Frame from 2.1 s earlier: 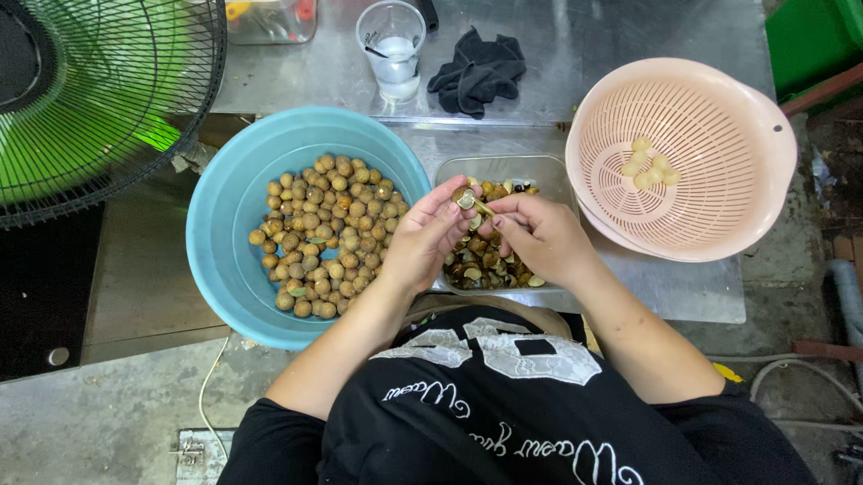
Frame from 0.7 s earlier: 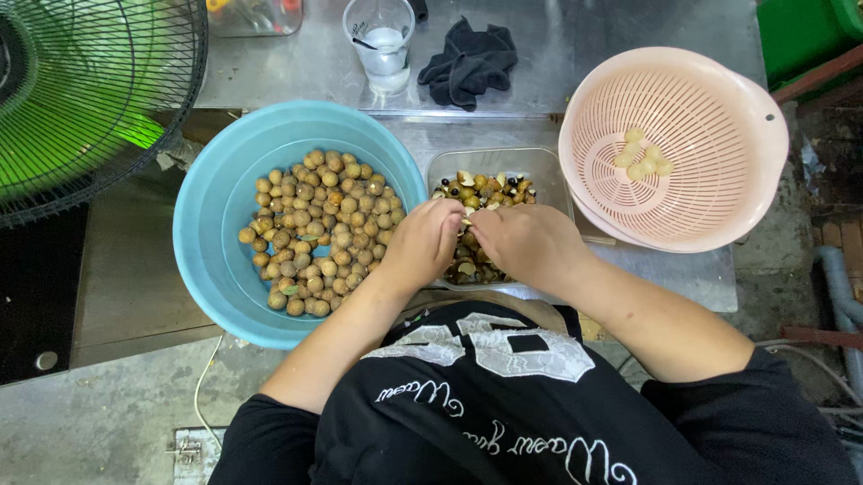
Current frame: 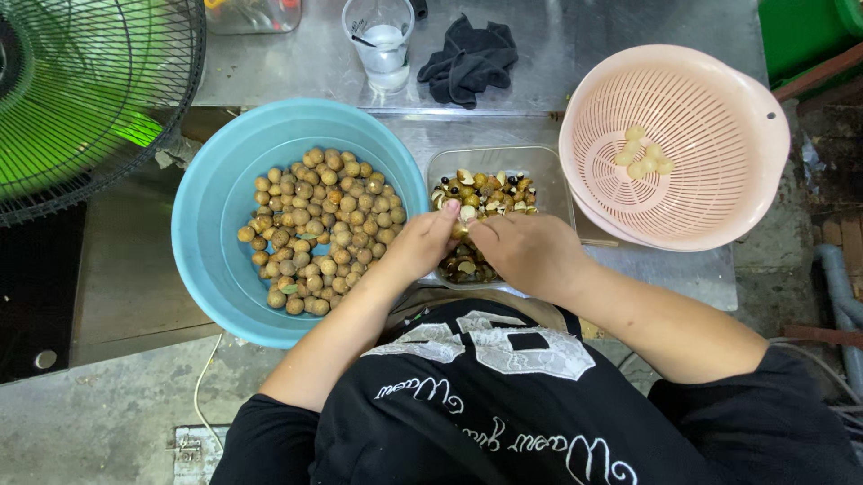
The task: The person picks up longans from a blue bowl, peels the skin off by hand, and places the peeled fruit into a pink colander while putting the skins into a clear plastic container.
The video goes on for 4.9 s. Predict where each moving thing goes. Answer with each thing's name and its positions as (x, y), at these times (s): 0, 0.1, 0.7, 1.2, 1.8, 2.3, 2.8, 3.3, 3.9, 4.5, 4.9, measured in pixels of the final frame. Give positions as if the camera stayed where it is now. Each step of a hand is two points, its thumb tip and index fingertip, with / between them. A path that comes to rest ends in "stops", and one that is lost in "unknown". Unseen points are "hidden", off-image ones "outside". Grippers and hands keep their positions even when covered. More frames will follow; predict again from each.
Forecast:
small pitting knife: hidden hidden hidden (488, 204) (509, 186) (464, 224) (492, 213) (516, 203) (554, 176) hidden hidden
longan: (462, 222) (462, 221) (461, 218) (468, 206) (467, 205) (458, 208) (468, 227) (492, 219) (525, 194) hidden hidden
longan: hidden hidden hidden hidden hidden hidden hidden hidden hidden (315, 201) (429, 211)
left hand: (455, 205)/(455, 231) (455, 203)/(454, 240) (447, 200)/(470, 226) (466, 218)/(472, 189) (459, 208)/(465, 187) (453, 211)/(458, 190) (455, 226)/(455, 201) (480, 210)/(490, 202) (467, 223)/(477, 217) (324, 215)/(312, 195) (421, 218)/(439, 200)
right hand: (483, 237)/(481, 230) (481, 239)/(480, 228) (483, 225)/(481, 243) (482, 211)/(481, 195) (493, 201)/(497, 198) (469, 235)/(459, 206) (472, 233)/(470, 215) (494, 219)/(492, 209) (538, 198)/(535, 189) (537, 221)/(518, 204) (465, 238)/(440, 206)

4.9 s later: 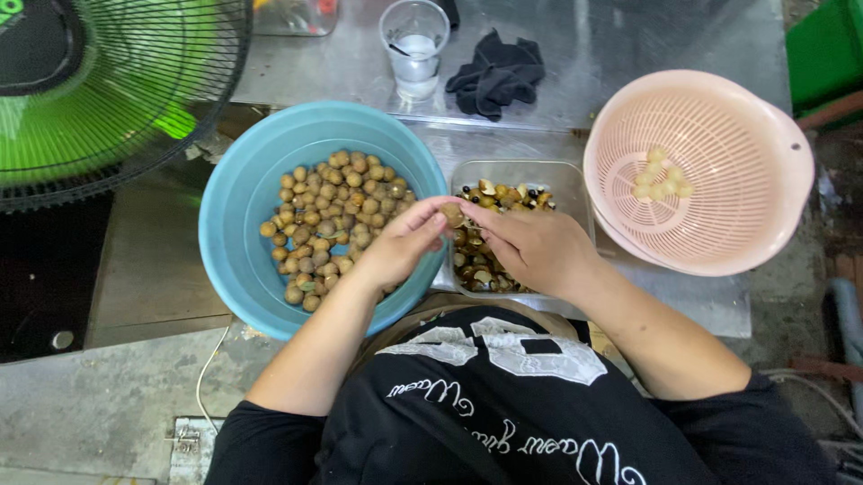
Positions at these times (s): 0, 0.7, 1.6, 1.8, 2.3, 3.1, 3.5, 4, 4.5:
small pitting knife: hidden hidden (503, 212) (506, 210) (498, 222) (488, 224) (478, 216) (612, 234) (617, 232)
longan: (450, 214) (459, 205) (480, 200) (483, 201) (485, 215) (474, 217) (462, 216) (473, 221) (473, 223)
left hand: (442, 220)/(460, 204) (463, 212)/(473, 193) (479, 215)/(486, 180) (484, 217)/(488, 181) (487, 227)/(495, 205) (475, 222)/(483, 198) (455, 191)/(477, 222) (466, 203)/(474, 220) (464, 205)/(474, 234)
right hand: (487, 240)/(464, 208) (491, 223)/(468, 196) (519, 226)/(509, 214) (516, 219)/(506, 209) (499, 227)/(508, 223) (495, 228)/(504, 226) (489, 226)/(499, 226) (497, 235)/(500, 231) (496, 235)/(496, 229)

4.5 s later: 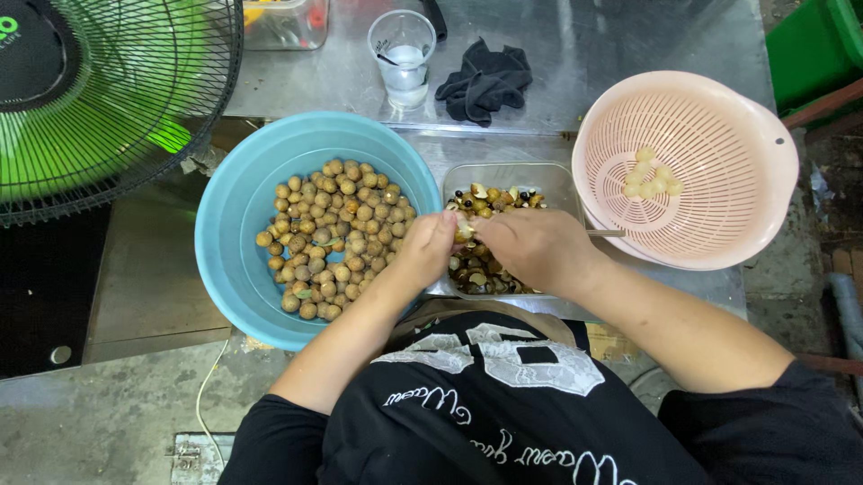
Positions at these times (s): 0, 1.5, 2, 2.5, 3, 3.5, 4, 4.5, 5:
small pitting knife: (603, 233) hidden hidden hidden hidden hidden (604, 239) (583, 253) (535, 230)
longan: (462, 228) (484, 217) (479, 206) (510, 220) (598, 172) hidden hidden hidden hidden
longan: hidden hidden hidden hidden hidden (439, 201) (459, 213) (468, 210) (477, 224)
left hand: (453, 210)/(464, 238) (471, 221)/(478, 200) (471, 220)/(473, 197) (483, 218)/(491, 209) (297, 245)/(288, 235) (420, 201)/(432, 191) (448, 208)/(464, 200) (461, 204)/(475, 203) (467, 226)/(483, 217)
right hand: (484, 238)/(484, 233) (505, 214)/(503, 207) (500, 233)/(504, 203) (521, 225)/(524, 214) (618, 203)/(605, 188) (481, 237)/(462, 208) (483, 231)/(460, 202) (481, 219)/(465, 197) (515, 207)/(503, 191)

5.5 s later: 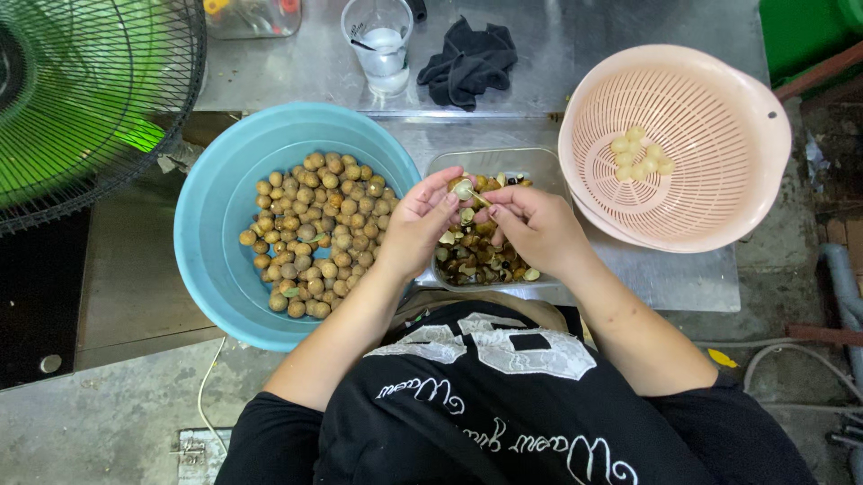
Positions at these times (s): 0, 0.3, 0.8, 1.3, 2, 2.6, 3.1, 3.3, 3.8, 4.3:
small pitting knife: (483, 201) (478, 194) (478, 200) (583, 240) (589, 224) hidden hidden hidden (496, 213) (450, 210)
longan: (461, 189) (457, 186) (463, 193) (464, 202) (457, 221) (463, 228) (465, 219) (465, 214) (464, 213) (433, 208)
left hand: (453, 197)/(460, 171) (455, 200)/(454, 172) (458, 196)/(463, 182) (452, 188)/(465, 204) (454, 202)/(451, 225) (454, 207)/(462, 232) (460, 201)/(466, 241) (451, 200)/(465, 226) (456, 204)/(460, 206) (431, 220)/(438, 195)
right hand: (495, 212)/(483, 201) (490, 205)/(479, 192) (479, 209)/(485, 204) (481, 212)/(491, 219) (483, 228)/(479, 221) (480, 233)/(484, 243) (487, 228)/(486, 245) (490, 228)/(486, 232) (487, 229)/(481, 228) (448, 219)/(445, 202)

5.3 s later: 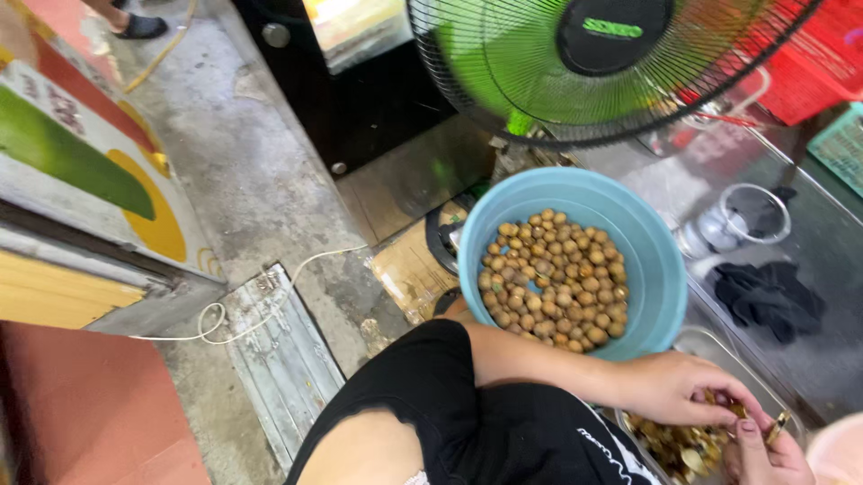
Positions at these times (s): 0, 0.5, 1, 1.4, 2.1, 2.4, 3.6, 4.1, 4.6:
small pitting knife: (775, 431) (789, 453) (806, 481) (764, 455) hidden hidden (732, 408) (734, 387) (720, 394)
longan: hidden hidden hidden hidden (678, 331) (680, 340) (702, 366) (714, 362) (704, 377)
left hand: (729, 422)/(752, 410) (608, 248)/(618, 236) (559, 271)/(560, 255) (597, 271)/(617, 272) (668, 325)/(687, 321) (670, 335)/(692, 328) (692, 362)/(717, 356) (702, 372)/(728, 351) (699, 383)/(718, 368)
right hand: (745, 422)/(741, 406) outside (780, 471)/(807, 454) (759, 474)/(761, 448) (712, 401)/(729, 363) (713, 392)/(728, 354) (727, 416)/(741, 398) (737, 405)/(734, 385) (717, 400)/(721, 392)

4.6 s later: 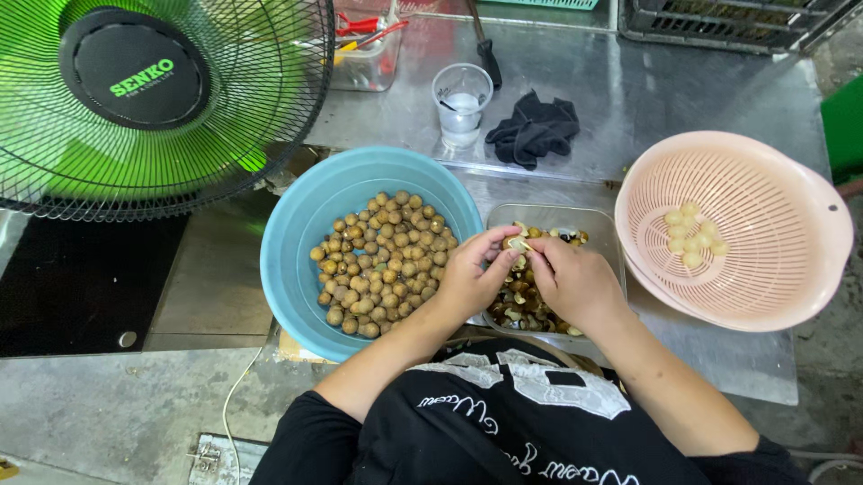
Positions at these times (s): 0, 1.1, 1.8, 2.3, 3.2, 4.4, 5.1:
small pitting knife: (530, 248) (524, 246) (517, 239) (519, 252) hidden hidden (564, 245)
longan: (515, 244) (500, 244) (499, 238) (510, 252) (512, 271) (526, 245) (521, 241)
left hand: (516, 251)/(518, 229) (497, 219)/(510, 248) (489, 225)/(508, 238) (501, 242)/(512, 243) (507, 239)/(519, 278) (520, 251)/(524, 237) (515, 240)/(513, 222)
right hand: (531, 255)/(531, 245) (533, 255)/(545, 259) (521, 246)/(528, 246) (521, 255)/(533, 255) (525, 272)/(527, 291) (544, 255)/(540, 258) (544, 251)/(546, 237)

